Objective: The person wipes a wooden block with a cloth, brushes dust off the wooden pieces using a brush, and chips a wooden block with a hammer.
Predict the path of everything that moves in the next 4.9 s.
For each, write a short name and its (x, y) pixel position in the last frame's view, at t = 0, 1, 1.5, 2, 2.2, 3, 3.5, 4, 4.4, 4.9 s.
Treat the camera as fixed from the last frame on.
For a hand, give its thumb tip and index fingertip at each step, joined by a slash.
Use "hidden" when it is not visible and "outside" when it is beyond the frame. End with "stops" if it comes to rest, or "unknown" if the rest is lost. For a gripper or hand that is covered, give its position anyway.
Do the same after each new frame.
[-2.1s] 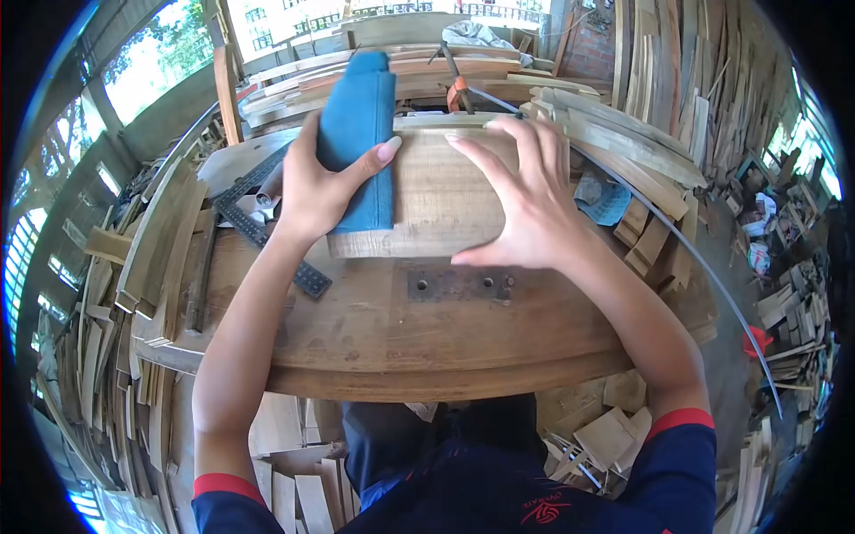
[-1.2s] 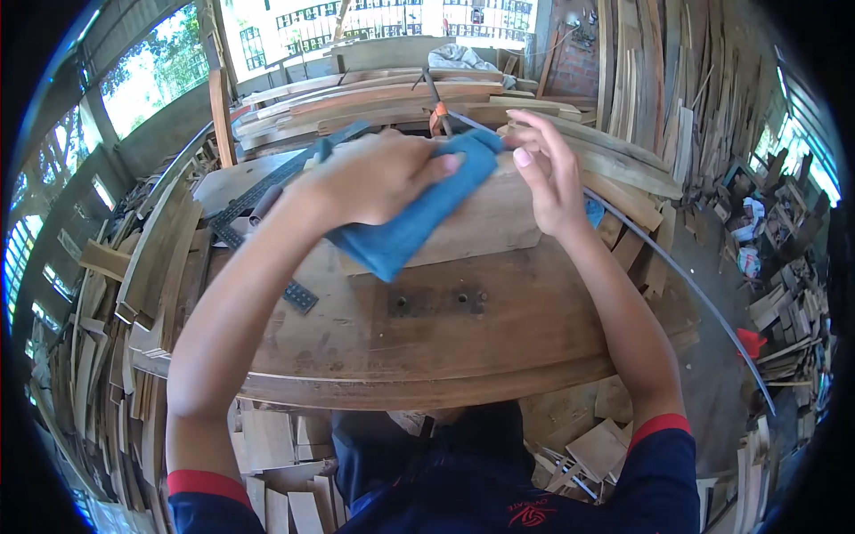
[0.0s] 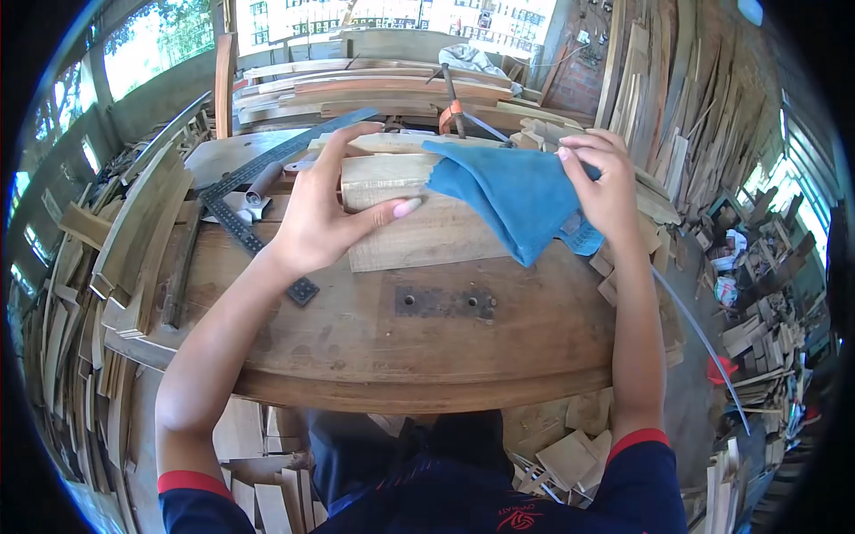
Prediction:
wooden block: (448, 214) (450, 208) (445, 193) (437, 202) (434, 209) (452, 249) (424, 248) (414, 246) (495, 209) (410, 276)
blue cloth: (510, 194) (541, 166) (525, 168) (516, 185) (515, 193) (516, 241) (487, 232) (476, 215) (437, 271) (428, 259)
left hand: (408, 213)/(382, 129) (404, 229)/(381, 157) (387, 200)/(367, 143) (359, 196)/(367, 158) (360, 210)/(365, 177) (385, 306)/(427, 209) (397, 302)/(407, 172) (393, 298)/(399, 163) (388, 300)/(396, 166) (393, 301)/(400, 173)
right hand: (568, 150)/(567, 146) (557, 146)/(553, 160) (543, 155)/(543, 152) (532, 170)/(541, 160) (529, 172)/(538, 164) (500, 205)/(523, 197) (472, 200)/(491, 196) (454, 184)/(473, 182) (405, 235)/(418, 219) (391, 218)/(404, 202)

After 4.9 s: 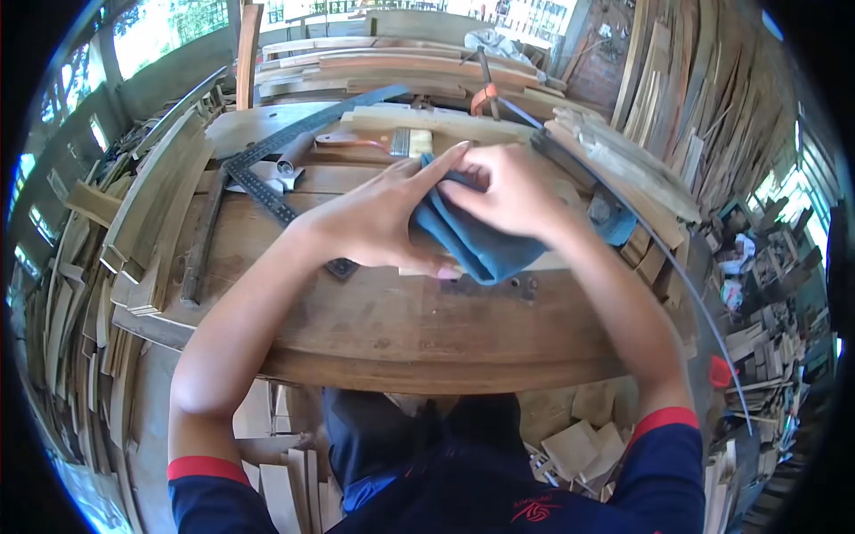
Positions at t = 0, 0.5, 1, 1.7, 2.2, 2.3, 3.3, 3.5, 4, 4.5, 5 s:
wooden block: (461, 254) (555, 252) (532, 240) (497, 220) (513, 228) (521, 259) (454, 238) (520, 250) (494, 262) (515, 237) (512, 270)
blue cloth: (478, 238) (516, 223) (481, 212) (454, 177) (474, 156) (511, 167) (579, 181) (572, 197) (558, 224) (622, 240) (617, 281)
left hand: (443, 278)/(453, 149) (539, 257)/(525, 189) (513, 244)/(492, 184) (463, 195)/(440, 149) (503, 176)/(474, 121) (533, 211)/(510, 138) (615, 252)/(619, 169) (512, 240)/(486, 135) (484, 243)/(447, 177) (442, 211)/(414, 188) (445, 341)/(445, 235)
right hand: (444, 193)/(454, 179) (533, 171)/(525, 181) (538, 162)/(521, 157) (515, 181)/(531, 170) (538, 216)/(569, 159) (540, 228)/(577, 177) (623, 167)/(624, 143) (635, 168)/(631, 148) (540, 196)/(556, 168) (585, 268)/(626, 208) (586, 309)/(606, 256)

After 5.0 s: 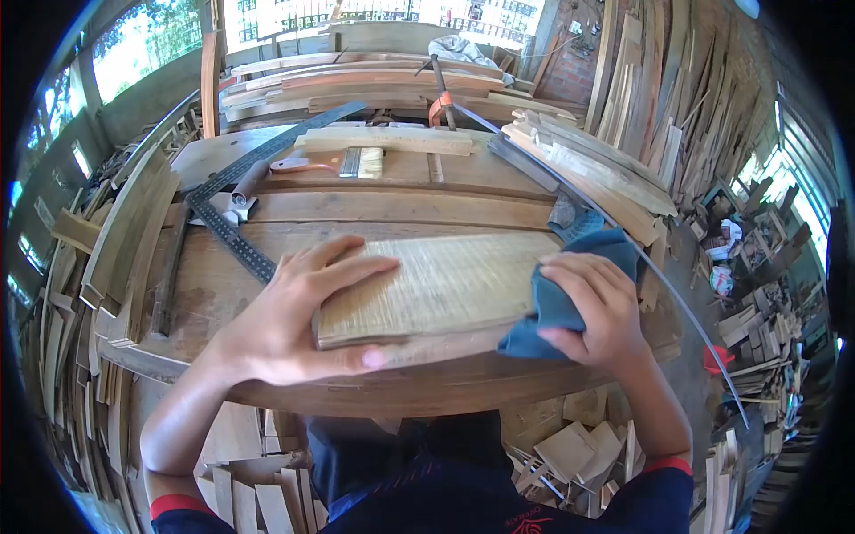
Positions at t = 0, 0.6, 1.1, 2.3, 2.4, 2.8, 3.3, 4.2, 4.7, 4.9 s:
wooden block: (448, 291) (416, 275) (383, 284) (456, 281) (462, 289) (456, 287) (434, 292) stops
blue cloth: (568, 294) (480, 256) (439, 275) (418, 251) (425, 262) (363, 224) (418, 140) (506, 210) (500, 202) (502, 200)
paintbrush with orange wooden handle: (338, 163) (338, 163) (338, 163) (338, 163) (338, 163) (338, 163) (344, 162) (355, 159) (377, 110) (312, 98)
left hand: (376, 369)/(378, 260) (364, 347)/(379, 246) (371, 339)/(359, 207) (438, 278)/(423, 218) (432, 281)/(406, 219) (370, 226)/(324, 225) (407, 143)/(371, 128) (314, 166)/(316, 157) (369, 93)/(348, 94) (320, 83)/(305, 79)
right hand: (535, 326)/(555, 268) (446, 217)/(454, 217) (419, 229)/(436, 237) (492, 216)/(503, 227) (492, 223)/(504, 233) (492, 227)/(513, 241) (488, 231)/(513, 160) (516, 215)/(514, 199) (531, 212)/(530, 195) (534, 214)/(532, 193)

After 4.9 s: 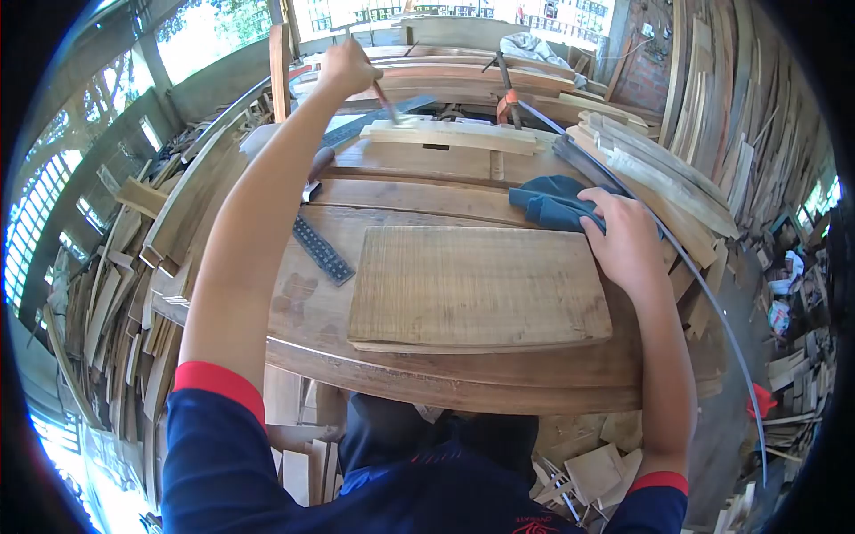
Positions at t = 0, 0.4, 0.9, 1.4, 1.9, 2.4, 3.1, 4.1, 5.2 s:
wooden block: (478, 288) (478, 288) (465, 270) (458, 223) (453, 219) (453, 219) (453, 219) (463, 226) (476, 236)
paintbrush with orange wooden handle: (377, 91) (501, 99) (448, 125) (526, 187) (494, 167) (507, 157) (587, 194) (532, 171) (534, 189)
left hand: (383, 77)/(369, 72) (502, 70)/(489, 77) (480, 18)/(462, 37) (551, 107)/(533, 136) outside outside (475, 52)/(435, 3) (471, 257)/(464, 166) (472, 257)/(466, 161)
right hand: (587, 221)/(587, 198) (584, 221)/(584, 196) (514, 326)/(511, 235) (515, 225)/(541, 162) (462, 107)/(489, 117) (497, 97)/(521, 102) (575, 106)/(589, 112) (571, 115)/(569, 139) (564, 115)/(554, 143)

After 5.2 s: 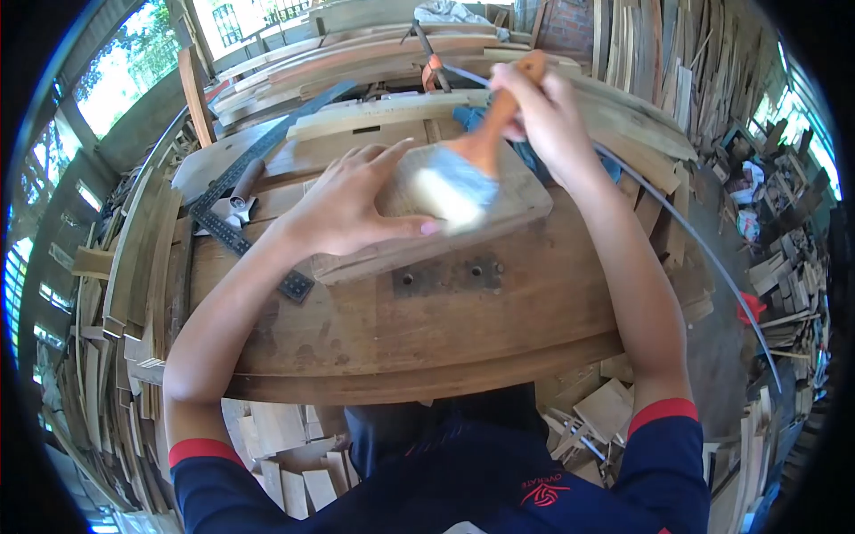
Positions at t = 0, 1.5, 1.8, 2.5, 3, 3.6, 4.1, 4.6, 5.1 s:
wooden block: (427, 214) (426, 207) (431, 212) (432, 205) (436, 203) (423, 204) (414, 222) (412, 208) (410, 210)
paintbrush with orange wooden handle: (478, 150) (537, 133) (504, 135) (533, 124) (558, 129) (548, 136) (385, 158) (317, 125) (349, 138)
left hand: (429, 236)/(400, 137) (410, 193)/(409, 154) (414, 190)/(411, 155) (415, 202)/(406, 144) (421, 248)/(417, 128) (430, 247)/(414, 126) (423, 183)/(407, 182) (337, 114)/(320, 149) (363, 137)/(340, 163)
right hand: (497, 66)/(491, 98) (526, 59)/(536, 70) (525, 64)/(524, 77) (522, 59)/(524, 81) (553, 55)/(559, 74) (553, 60)/(565, 90) (399, 195)/(418, 143) (431, 237)/(425, 145) (422, 241)/(425, 146)

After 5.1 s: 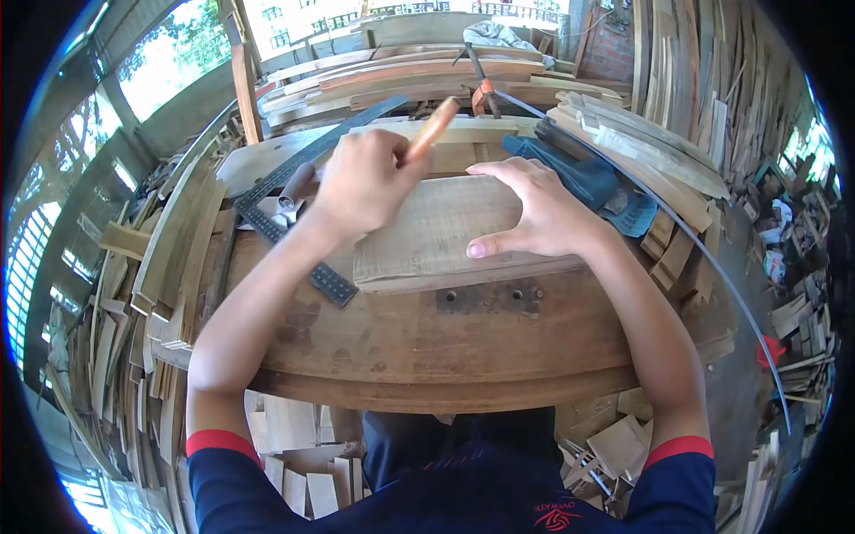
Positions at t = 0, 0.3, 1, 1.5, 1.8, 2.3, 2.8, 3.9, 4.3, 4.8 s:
paintbrush with orange wooden handle: (407, 154) (424, 170) (414, 150) (417, 177) (424, 170) (382, 155) (430, 173) (357, 136) (421, 173) (407, 153)
left hand: (421, 154)/(397, 177) (447, 154)/(419, 181) (419, 161)/(387, 162) (445, 155)/(428, 178) (432, 177)/(407, 189) (404, 144)/(378, 165) (436, 158)/(428, 170) (374, 122)/(371, 132) (412, 143)/(412, 131) (406, 155)/(404, 145)
right hand: (470, 260)/(477, 170) (471, 258)/(478, 173) (475, 255)/(480, 178) (474, 256)/(477, 180) (473, 258)/(481, 180) (472, 254)/(480, 179) (473, 254)/(482, 178) (473, 242)/(482, 177) (471, 240)/(480, 179) (470, 232)/(481, 177)

